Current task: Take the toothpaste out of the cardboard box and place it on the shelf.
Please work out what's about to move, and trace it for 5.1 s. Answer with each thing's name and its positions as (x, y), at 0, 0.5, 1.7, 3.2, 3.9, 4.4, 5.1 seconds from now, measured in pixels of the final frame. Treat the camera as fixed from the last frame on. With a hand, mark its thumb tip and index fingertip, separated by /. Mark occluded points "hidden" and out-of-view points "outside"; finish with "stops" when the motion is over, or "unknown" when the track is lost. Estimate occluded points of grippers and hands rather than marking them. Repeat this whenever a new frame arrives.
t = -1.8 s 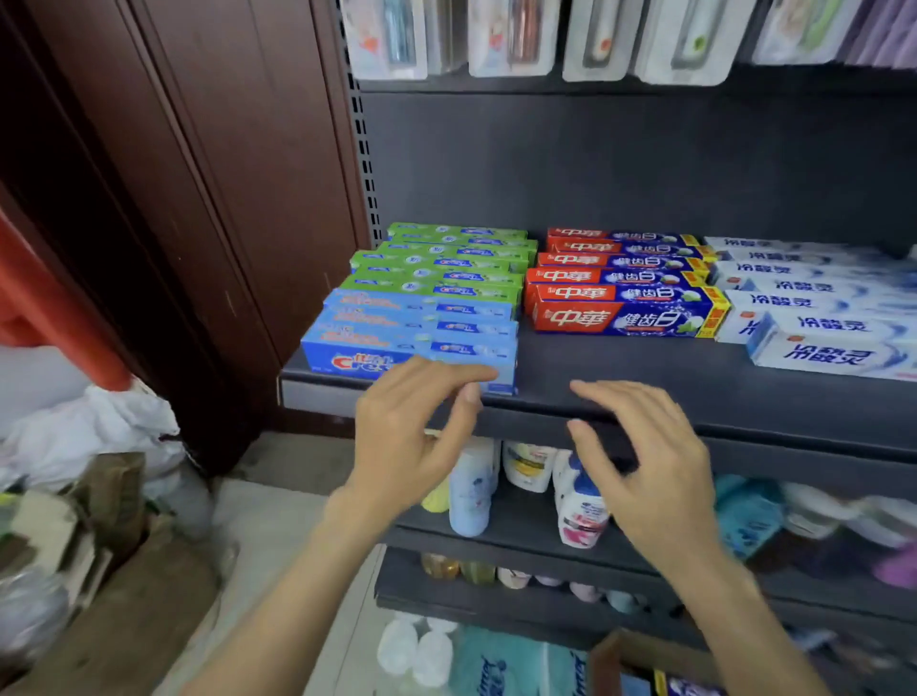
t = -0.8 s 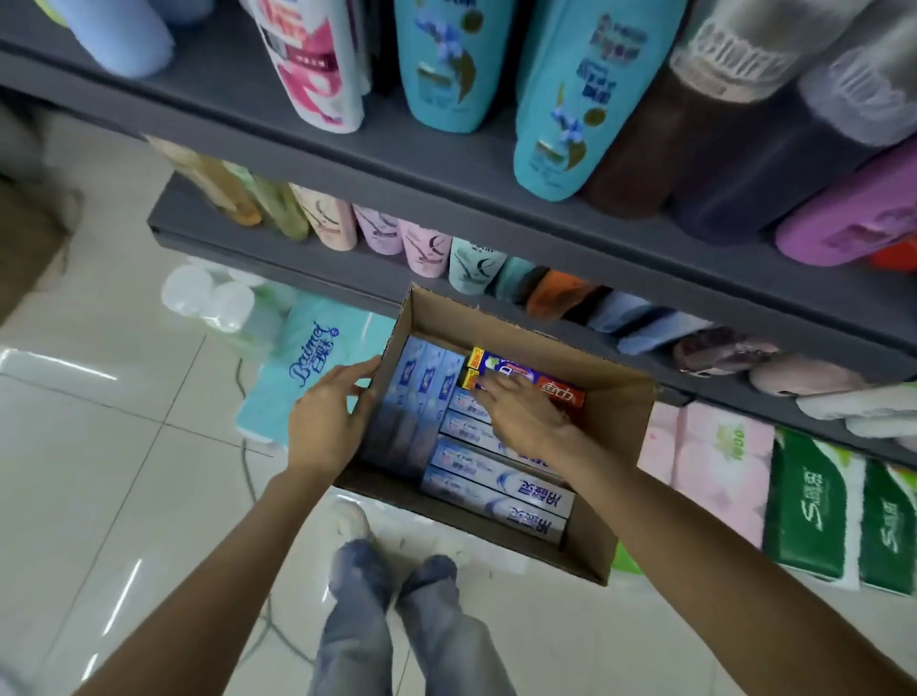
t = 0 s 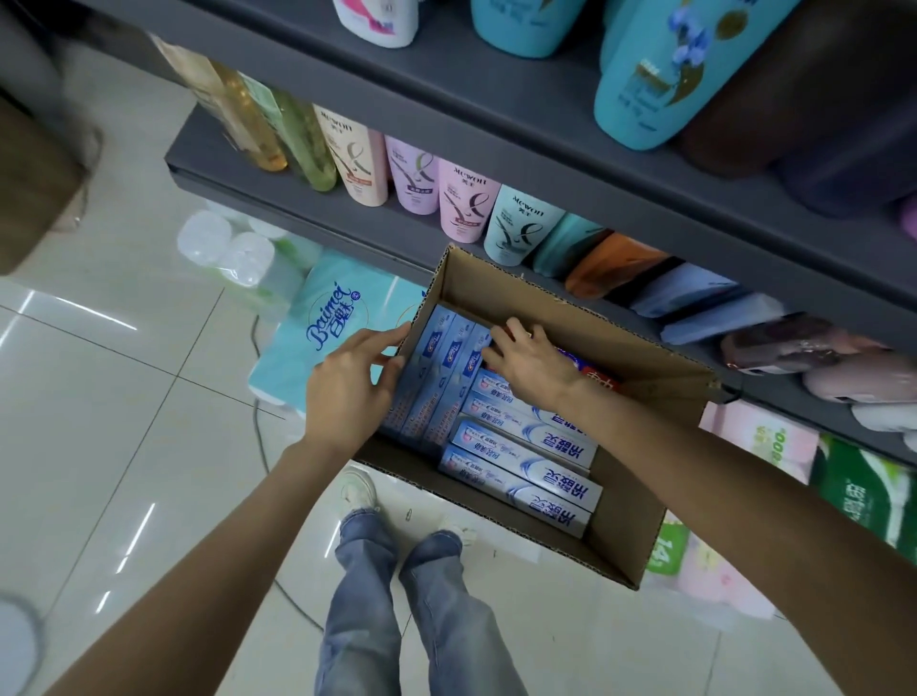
red and blue toothpaste boxes: (576, 370) (575, 348) hidden hidden hidden hidden hidden
white and blue toothpaste box: (513, 491) (513, 491) (513, 491) (513, 491) (513, 491) (513, 491) (513, 454)
white and blue toothpaste box: (526, 464) (526, 464) (526, 464) (526, 464) (526, 464) (526, 464) (529, 441)
left hand: (396, 356)/(406, 326) (504, 419)/(488, 308) unknown
right hand: (523, 367)/(494, 345) (562, 373)/(552, 310) unknown

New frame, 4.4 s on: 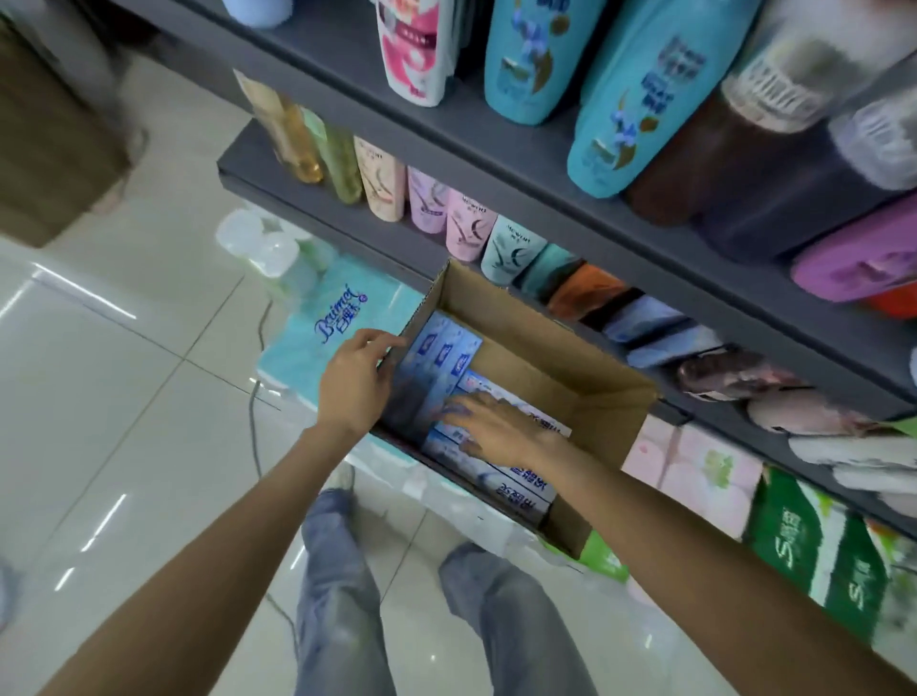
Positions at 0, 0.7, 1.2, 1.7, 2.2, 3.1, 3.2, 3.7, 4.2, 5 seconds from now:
white and blue toothpaste box: (484, 479) (486, 436) (658, 312) (576, 187) hidden hidden hidden hidden hidden hidden
white and blue toothpaste box: (499, 462) (500, 426) (681, 351) (663, 265) outside hidden hidden hidden hidden hidden
white and blue toothpaste box: (510, 433) (510, 433) (510, 433) (510, 433) (510, 433) (510, 433) (510, 433) (510, 433) (510, 433) (487, 418)
left hand: (391, 358)/(404, 344) (384, 360)/(392, 329) (598, 429)/(585, 272) (583, 300)/(594, 289) unknown
right hand: (462, 440)/(437, 415) (473, 419)/(453, 377) (659, 280)/(738, 222) (707, 324)/(753, 157) outside unknown

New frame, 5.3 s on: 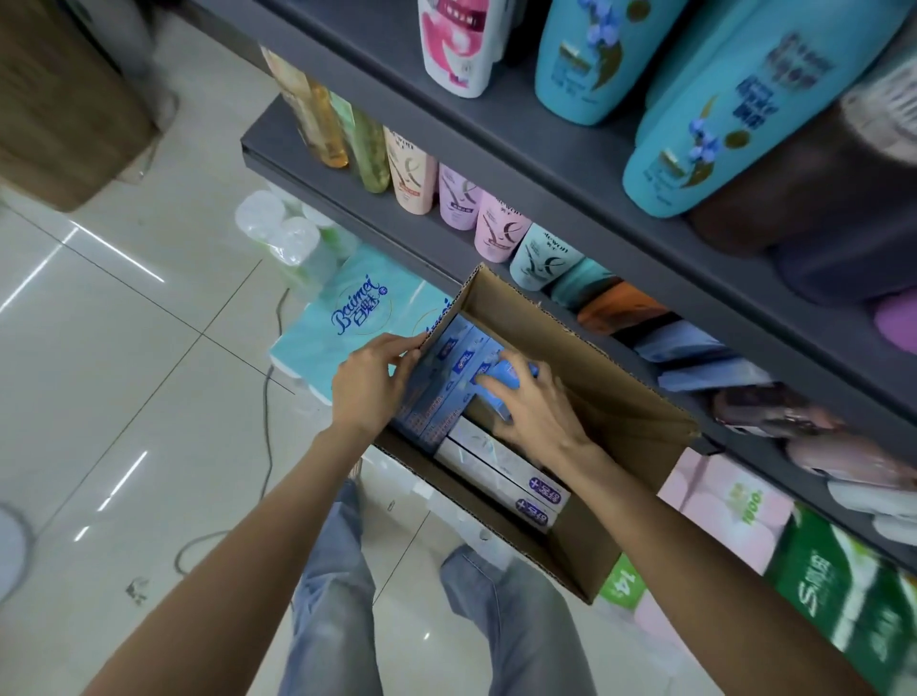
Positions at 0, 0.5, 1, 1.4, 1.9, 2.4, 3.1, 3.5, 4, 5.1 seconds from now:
white and blue toothpaste box: (510, 402) (653, 398) (609, 418) hidden hidden hidden hidden hidden hidden hidden
white and blue toothpaste box: (526, 390) (679, 434) (695, 486) outside hidden hidden hidden hidden hidden hidden
left hand: (411, 350)/(422, 337) (610, 491)/(602, 373) (676, 494)/(665, 475) unknown
right hand: (506, 418)/(484, 377) (696, 355)/(755, 293) (802, 495)/(836, 387) unknown

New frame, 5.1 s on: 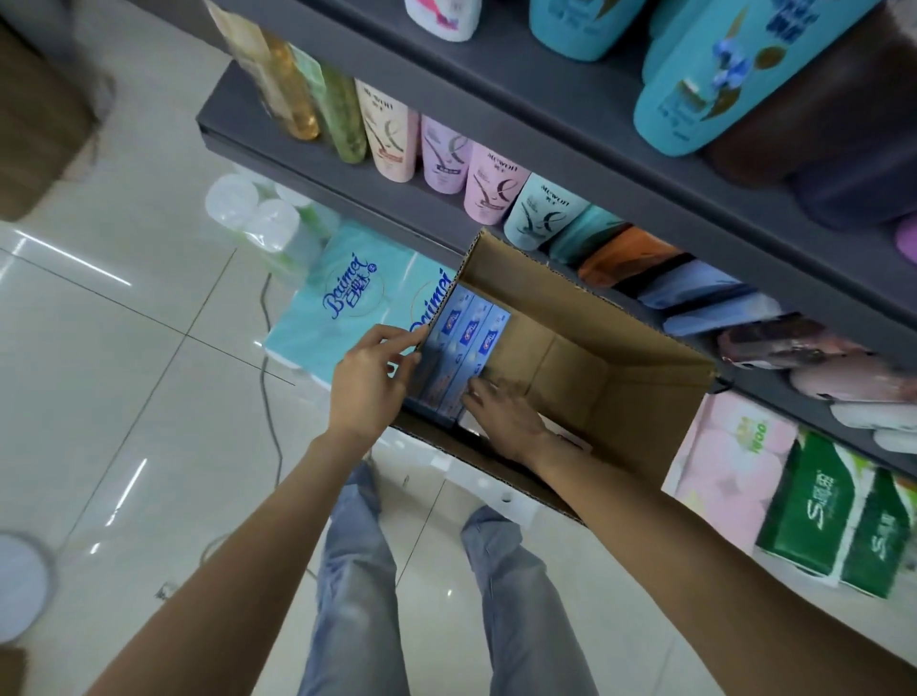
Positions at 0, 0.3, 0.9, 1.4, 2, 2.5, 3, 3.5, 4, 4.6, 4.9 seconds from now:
white toothpaste box with purple logo: (509, 443) (497, 432) (509, 402) (735, 356) outside hidden hidden hidden hidden hidden hidden
white toothpaste box with purple logo: (530, 426) (514, 420) (525, 392) (756, 388) outside hidden hidden hidden hidden hidden hidden
left hand: (411, 354)/(424, 329) (413, 351)/(423, 327) (416, 353)/(426, 326) (691, 484)/(682, 311) outside unknown
right hand: (488, 422)/(466, 393) (489, 431)/(475, 393) (487, 400)/(499, 343) (773, 342)/outside outside unknown

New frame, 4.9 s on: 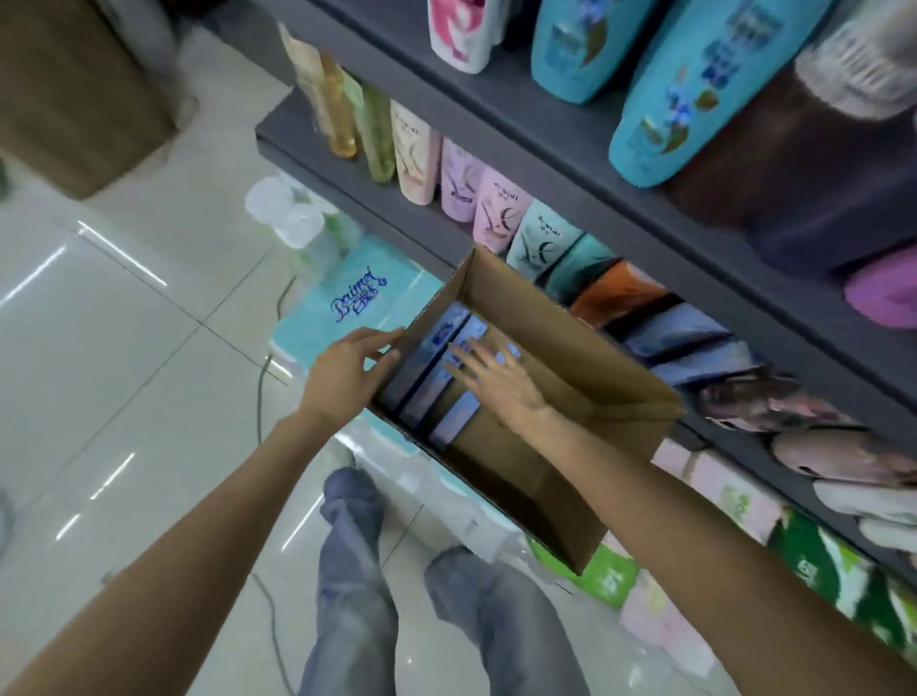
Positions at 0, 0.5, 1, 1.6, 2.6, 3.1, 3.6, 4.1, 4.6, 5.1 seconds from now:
blue Crest toothpaste box: (467, 402) (461, 383) (500, 407) (515, 378) hidden hidden hidden hidden hidden hidden
blue Crest toothpaste box: (441, 373) (442, 372) (487, 394) (503, 383) outside hidden hidden hidden hidden hidden
blue Crest toothpaste box: (426, 356) (425, 361) (474, 378) (488, 383) outside hidden hidden hidden hidden hidden
left hand: (394, 348)/(401, 330) (386, 351)/(401, 335) (387, 347)/(401, 332) (425, 334)/(412, 281) outside unknown
right hand: (489, 387)/(454, 375) (444, 368)/(412, 352) (497, 395)/(438, 370) (495, 399)/(531, 299) unknown

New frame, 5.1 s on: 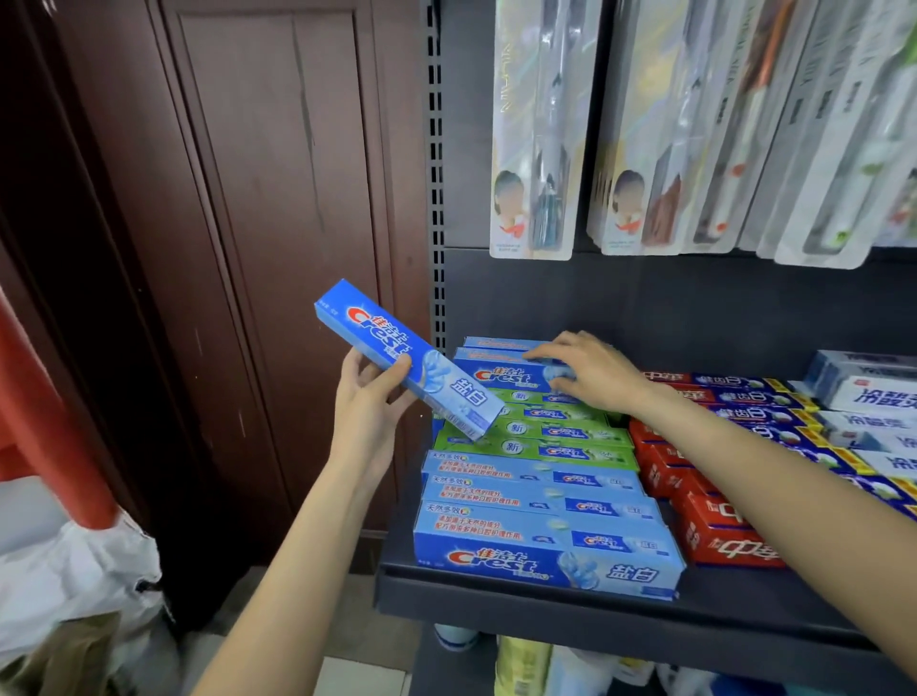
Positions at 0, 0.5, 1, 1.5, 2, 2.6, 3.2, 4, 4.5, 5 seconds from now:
blue Crest toothpaste box: (509, 344) (509, 344) (509, 344) (509, 344) (531, 341) (516, 341) (521, 348) stops
blue Crest toothpaste box: (523, 373) (526, 366) (530, 359) (530, 359) (525, 357) (515, 355) (521, 359) stops
blue Crest toothpaste box: (408, 359) (481, 349) (520, 386) (530, 387) (526, 384) stops
left hand: (406, 358)/(392, 338) (459, 325)/(441, 314) (461, 378)/(454, 354) (470, 372)/(465, 336) (504, 391)/(477, 332) (486, 375)/(463, 323) (461, 420)/(421, 378) (471, 428)/(465, 385) (471, 421)/(466, 394) (476, 415)/(467, 384)
right hand: (550, 377)/(524, 351) (522, 380)/(510, 337) (575, 383)/(552, 360) (651, 341)/(639, 319) (566, 354)/(578, 342) (552, 357)/(571, 342) (591, 416)/(603, 388) (591, 446)/(613, 413) (554, 424)/(609, 372) (544, 428)/(600, 364)

